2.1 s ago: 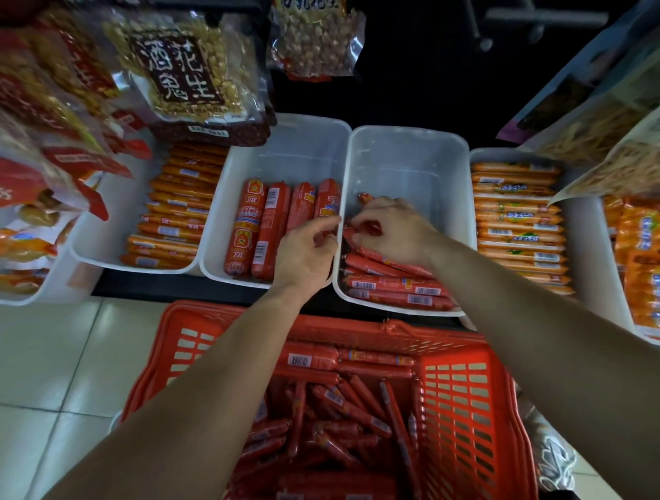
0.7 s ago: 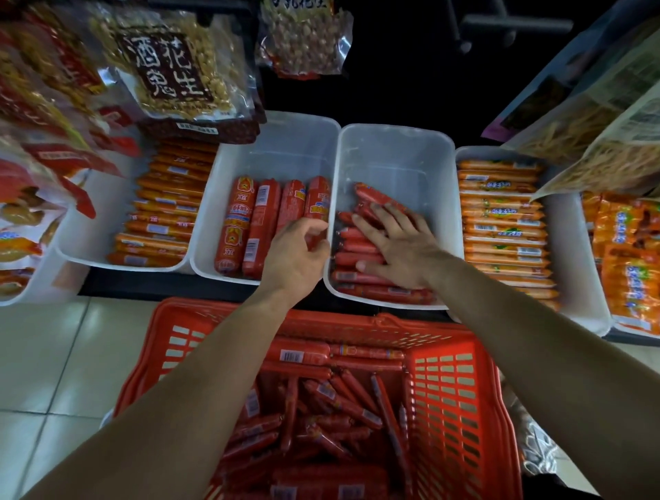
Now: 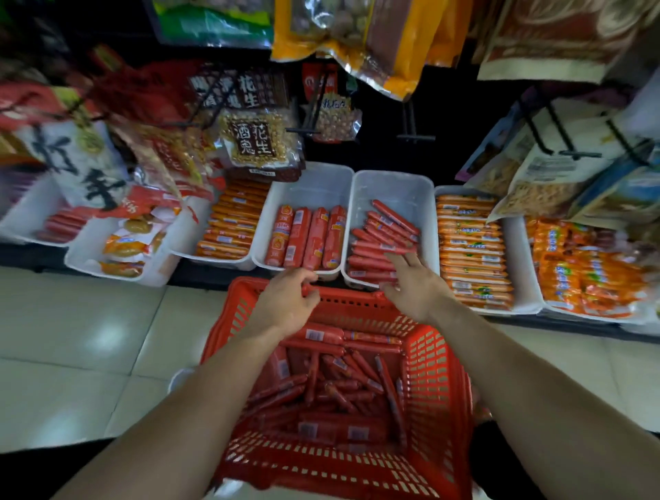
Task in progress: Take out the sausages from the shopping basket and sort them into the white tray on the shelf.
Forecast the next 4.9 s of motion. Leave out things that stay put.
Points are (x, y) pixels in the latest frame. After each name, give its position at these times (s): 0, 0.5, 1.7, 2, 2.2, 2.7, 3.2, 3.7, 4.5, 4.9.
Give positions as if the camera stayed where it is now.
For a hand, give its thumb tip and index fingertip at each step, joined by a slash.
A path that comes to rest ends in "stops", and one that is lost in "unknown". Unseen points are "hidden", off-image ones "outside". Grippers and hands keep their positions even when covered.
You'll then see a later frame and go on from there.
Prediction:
bunch of thin red sausages: (276, 394) (276, 394) (292, 372) (311, 369) (309, 369) (279, 367) (281, 363) (273, 362) (267, 287) (284, 240)
bunch of thin red sausages: (359, 373) (359, 373) (359, 373) (358, 371) (353, 371) (349, 376) (343, 388) (335, 397) (383, 261) (375, 219)
left hand: (316, 290)/(317, 278) (295, 411)/(280, 368) (302, 374)/(294, 369) (321, 386)/(305, 370) (314, 384)/(306, 372) (284, 388)/(278, 380) (286, 385)/(285, 372) (280, 387)/(276, 380) (277, 322)/(269, 307) (290, 267)/(284, 252)
right hand: (381, 282)/(388, 251) (367, 392)/(374, 365) (346, 401)/(346, 388) (348, 397)/(359, 357) (345, 403)/(352, 359) (337, 406)/(358, 360) (335, 409)/(345, 383) (336, 430)/(340, 404) (374, 294)/(379, 274) (366, 236)/(369, 215)

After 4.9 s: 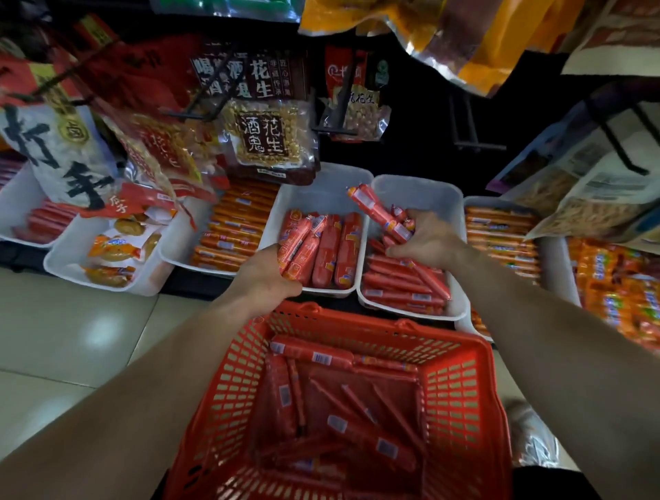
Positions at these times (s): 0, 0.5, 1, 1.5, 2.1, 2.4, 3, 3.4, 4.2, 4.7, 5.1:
bunch of thin red sausages: (296, 255) (309, 242) (303, 244) (307, 250) (325, 249) (358, 236) (400, 241) (399, 239) (393, 234) (390, 235) (396, 227)
bunch of thin red sausages: (400, 233) (375, 263) (384, 259) (389, 263) (400, 258) (403, 265) (406, 266) (396, 266) (407, 265) (407, 265) (401, 266)
left hand: (301, 285)/(296, 268) (320, 267)/(313, 248) (314, 269)/(304, 247) (318, 275)/(306, 252) (335, 275)/(326, 255) (355, 265)/(353, 249) (382, 257)/(382, 225) (361, 249)/(368, 230) stops
right hand: (390, 253)/(393, 228) (371, 292)/(372, 235) (383, 283)/(382, 243) (378, 289)/(397, 230) (391, 279)/(386, 248) (420, 275)/(420, 249) (413, 264)/(419, 229) (404, 260)/(406, 234) (377, 241)/(395, 212) (389, 244)/(392, 215) (383, 254)/(386, 222)

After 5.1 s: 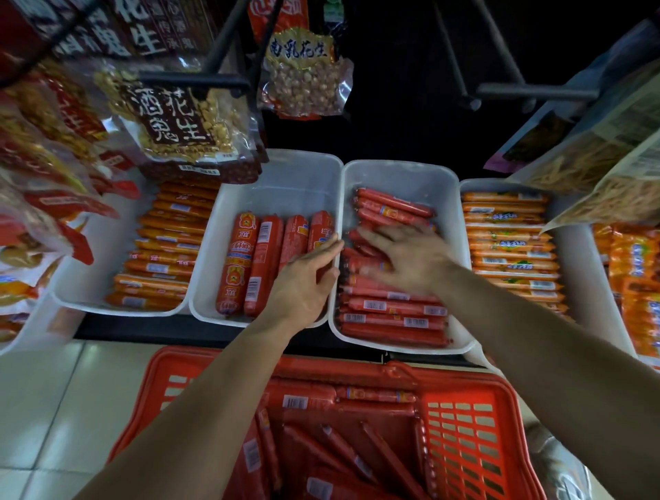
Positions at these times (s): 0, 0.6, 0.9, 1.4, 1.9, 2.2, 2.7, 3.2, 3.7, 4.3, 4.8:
bunch of thin red sausages: (376, 229) (373, 230) (378, 230) (392, 240) (392, 240) hidden hidden hidden hidden hidden hidden
bunch of thin red sausages: (387, 282) (391, 281) (373, 274) (393, 274) (393, 274) hidden hidden hidden hidden hidden hidden
thick red sausage: (251, 456) (251, 456) (251, 456) (251, 456) (251, 456) (246, 445) (231, 494) (175, 404) (265, 254) (273, 263) (273, 263)
thick red sausage: outside outside outside outside outside (345, 485) (342, 485) (323, 372) (333, 249) (304, 260) (304, 260)
left hand: (334, 267)/(342, 238) (334, 268)/(340, 238) (337, 270)/(342, 241) (266, 464)/(261, 422) outside/(236, 448) (274, 465)/(223, 427) outside (178, 482)/(160, 401) (279, 275)/(257, 246) (219, 367)/(219, 347) (258, 487)/(240, 428)
right hand: (361, 268)/(362, 222) (369, 245)/(379, 199) (377, 274)/(379, 233) (399, 427)/(396, 381) outside/(356, 467) outside/(355, 460) outside/(337, 490) (314, 464)/(341, 389) (323, 283)/(344, 249) (341, 354)/(353, 315) (382, 476)/(383, 459)

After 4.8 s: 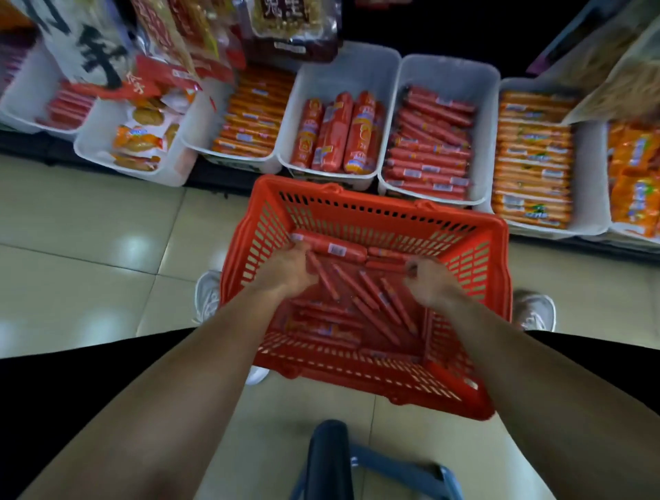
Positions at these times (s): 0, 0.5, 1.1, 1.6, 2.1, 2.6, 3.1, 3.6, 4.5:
thick red sausage: (329, 245) (330, 250) (327, 278) (323, 280) (302, 265) (286, 195) (311, 128) (311, 139) (311, 139)
thick red sausage: (324, 331) (324, 331) (321, 330) (322, 334) (378, 283) (404, 213) (386, 124) (370, 144) (370, 144)
left hand: (320, 273)/(307, 246) (318, 266)/(316, 232) (310, 286)/(316, 262) (315, 289)/(306, 270) (302, 287)/(285, 266) (280, 215)/(255, 201) (305, 138)/(295, 110) (303, 166)/(303, 157) (326, 326)/(332, 277)
right hand: (402, 280)/(403, 276) (331, 339)/(341, 323) (339, 339)/(348, 330) (324, 344)/(330, 323) (361, 296)/(379, 285) (401, 239)/(412, 233) (377, 130)/(392, 104) (375, 162)/(393, 145) (368, 336)/(401, 289)

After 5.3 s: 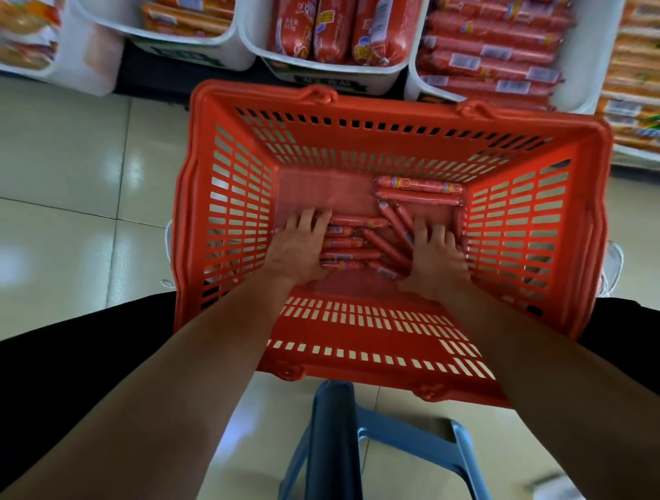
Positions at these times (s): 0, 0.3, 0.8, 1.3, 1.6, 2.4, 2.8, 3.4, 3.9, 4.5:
bunch of thin red sausages: (338, 243) (338, 241) (341, 239) (328, 236) (332, 240) (318, 128) outside outside outside outside
bunch of thin red sausages: (400, 242) (397, 250) (393, 235) (405, 251) (424, 239) (618, 9) outside (501, 41) stops
left hand: (332, 274)/(327, 209) (332, 273)/(323, 212) (336, 276)/(328, 213) (334, 257)/(316, 223) (342, 261)/(325, 232) (339, 212)/(318, 141) (340, 45)/outside outside (532, 8)/outside outside
right hand: (384, 278)/(421, 222) (388, 282)/(414, 247) (374, 255)/(402, 213) (382, 260)/(407, 237) (402, 253)/(423, 232) (534, 98)/(591, 2) outside (603, 22)/(599, 7) outside (562, 18)/outside

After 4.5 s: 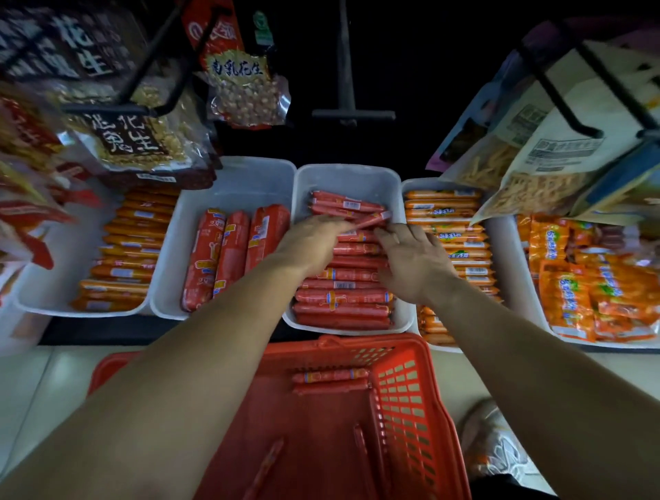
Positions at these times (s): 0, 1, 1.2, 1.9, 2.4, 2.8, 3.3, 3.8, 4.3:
small bunch of thin red sausages: (331, 380) (331, 380) (331, 380) (328, 382) (315, 409) (263, 438) (192, 386) (250, 266) (346, 236)
small bunch of thin red sausages: (366, 461) (366, 461) (365, 433) (368, 443) (358, 452) (336, 461) (362, 327) (348, 233) (365, 230)
left hand: (329, 240)/(355, 219) outside/(240, 458) (267, 495)/(251, 444) (307, 406)/(314, 383) (298, 440)/(287, 410) (252, 485)/(245, 456) (184, 454)/(169, 412) (249, 302)/(239, 278) (351, 266)/(342, 213)
right hand: (376, 270)/(378, 228) (340, 471)/(378, 417) (355, 440)/(360, 429) (355, 450)/(376, 432) (358, 470)/(366, 455) (327, 486)/(330, 466) (359, 369)/(345, 323) (364, 266)/(360, 229) (403, 267)/(414, 225)

